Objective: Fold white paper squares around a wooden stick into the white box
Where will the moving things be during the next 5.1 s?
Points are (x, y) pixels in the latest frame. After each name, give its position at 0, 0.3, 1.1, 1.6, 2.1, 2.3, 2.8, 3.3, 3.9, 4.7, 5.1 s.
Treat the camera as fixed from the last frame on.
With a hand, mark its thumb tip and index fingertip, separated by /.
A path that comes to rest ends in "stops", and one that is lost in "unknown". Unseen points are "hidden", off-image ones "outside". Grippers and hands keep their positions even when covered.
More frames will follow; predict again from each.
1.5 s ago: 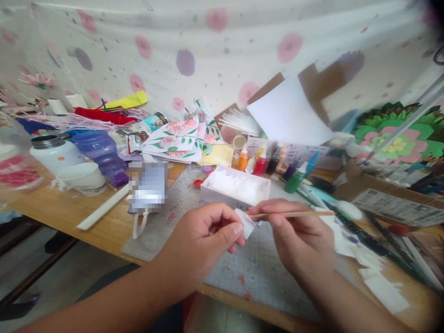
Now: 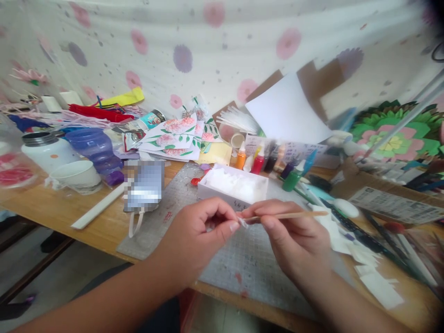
thin wooden stick: (286, 216) (284, 228) (292, 223) (290, 223) (290, 224) (289, 226) (287, 235) (286, 234) (285, 236) (286, 240) (287, 243)
small white paper square: (243, 223) (233, 215) (236, 217) (235, 217) (235, 217) (235, 217) (234, 216) (233, 219) (232, 220) (233, 225) (233, 227)
left hand: (239, 223)/(238, 229) (244, 220)/(241, 230) (240, 221)/(239, 233) (241, 221)/(238, 233) (241, 223)/(238, 234) (241, 222)/(238, 232) (241, 223)/(235, 234) (239, 226)/(233, 236) (236, 227)/(233, 238) (238, 229)/(233, 241) (237, 233)/(234, 241)
right hand: (261, 220)/(257, 221) (258, 229)/(252, 225) (263, 226)/(259, 218) (261, 226)/(257, 222) (260, 225)/(254, 222) (257, 225)/(251, 222) (257, 232)/(250, 227) (259, 233)/(249, 231) (257, 236)/(248, 235) (256, 238)/(246, 235) (256, 242)/(246, 238)

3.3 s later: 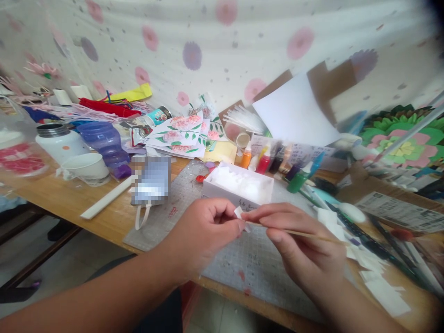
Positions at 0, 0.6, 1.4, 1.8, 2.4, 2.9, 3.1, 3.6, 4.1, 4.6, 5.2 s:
thin wooden stick: (296, 233) (295, 235) (295, 239) (297, 242) (296, 243) (295, 241) (296, 241) (294, 242) (294, 241) (292, 237) (291, 227)
small white paper square: (240, 216) (239, 217) (241, 222) (240, 224) (240, 224) (241, 224) stops
right hand: (267, 231)/(258, 227) (265, 234)/(258, 231) (264, 236)/(256, 232) (264, 240)/(255, 235) (263, 237)/(252, 234) (262, 238)/(252, 237) (262, 236)/(252, 236) (263, 236)/(251, 235) (262, 236)/(250, 234) (262, 235)/(252, 234) (263, 226)/(255, 227)

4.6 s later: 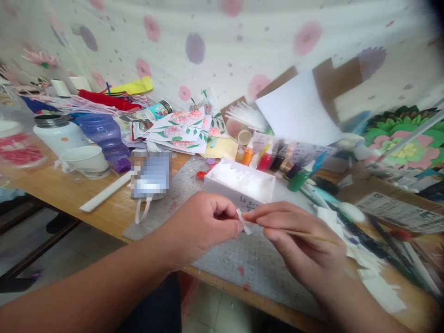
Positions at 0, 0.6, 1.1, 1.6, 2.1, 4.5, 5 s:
thin wooden stick: (296, 233) (294, 223) (297, 182) (283, 206) (291, 183) hidden hidden
small white paper square: (243, 222) (246, 221) (238, 207) (241, 204) (224, 177) hidden hidden
small white paper square: hidden hidden hidden hidden hidden (369, 277) (283, 220)
left hand: (242, 225)/(237, 235) (243, 222)/(238, 233) (241, 207)/(236, 220) (245, 205)/(240, 217) (233, 179)/(234, 184) unknown
right hand: (265, 231)/(255, 229) (265, 223)/(257, 222) (280, 179)/(275, 181) (262, 206)/(258, 209) (279, 176)/(276, 182) (381, 284)/(378, 296) (293, 220)/(294, 230)

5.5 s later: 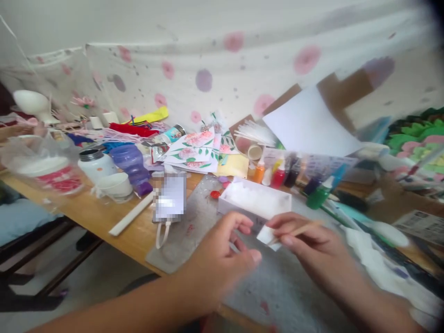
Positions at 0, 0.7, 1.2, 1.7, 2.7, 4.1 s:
thin wooden stick: (295, 233) (296, 244) (294, 244) (292, 245) (291, 245) (301, 233)
small white paper square: (268, 238) (262, 246) (259, 252) (254, 253) (253, 252) (265, 246)
left hand: (256, 252)/(251, 232) (261, 248)/(252, 250) (264, 261)/(250, 257) (155, 233)/(161, 235) (157, 203)/(163, 201) (233, 242)/(246, 236)
right hand: (277, 238)/(277, 245) (277, 253)/(272, 249) unknown

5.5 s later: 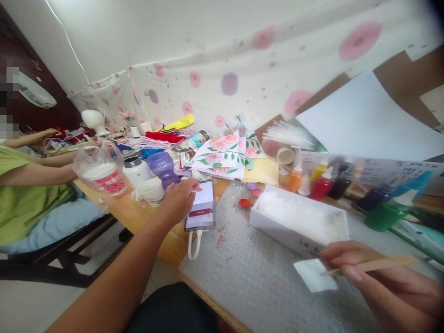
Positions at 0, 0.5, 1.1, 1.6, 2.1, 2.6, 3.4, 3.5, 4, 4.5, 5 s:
thin wooden stick: hidden (370, 267) (368, 269) (371, 271) (384, 267) (420, 303) (419, 299) (428, 302) (430, 310) (415, 304) (413, 299)
small white paper square: hidden (314, 276) (314, 278) (315, 279) (327, 284) (317, 281) (312, 272) (320, 277) stops
left hand: (191, 192)/(198, 189) (191, 192)/(198, 188) (194, 196)/(202, 193) (200, 199)/(206, 196) (326, 316)/(340, 294) (334, 303)/(319, 283) (336, 293)/(318, 275) (340, 301)/(322, 276) (337, 299)/(318, 279) (341, 305)/(319, 280) (334, 289)/(321, 280)

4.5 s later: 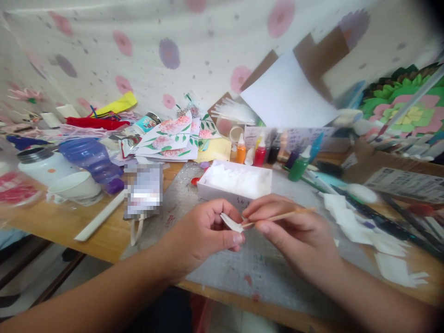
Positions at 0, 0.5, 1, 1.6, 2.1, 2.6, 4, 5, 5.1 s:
thin wooden stick: (279, 217) (278, 215) (278, 216) (280, 206) (297, 177) (293, 211) (280, 209) (283, 215) (285, 215)
small white paper square: (232, 223) (232, 223) (231, 222) (233, 218) (231, 214) (236, 215) (238, 227) (237, 231) (237, 231)
left hand: (249, 238)/(240, 227) (245, 228)/(241, 226) (245, 230)/(243, 224) (244, 229)/(238, 209) (238, 222)/(229, 204) (243, 227)/(231, 204) (244, 223)/(235, 230) stops
right hand: (255, 222)/(248, 231) (257, 221)/(248, 226) (256, 221)/(247, 228) (262, 212)/(256, 216) (281, 176)/(277, 180) (265, 216)/(257, 219) (264, 219)/(260, 214) (264, 224)/(258, 224) (264, 226)/(259, 224)

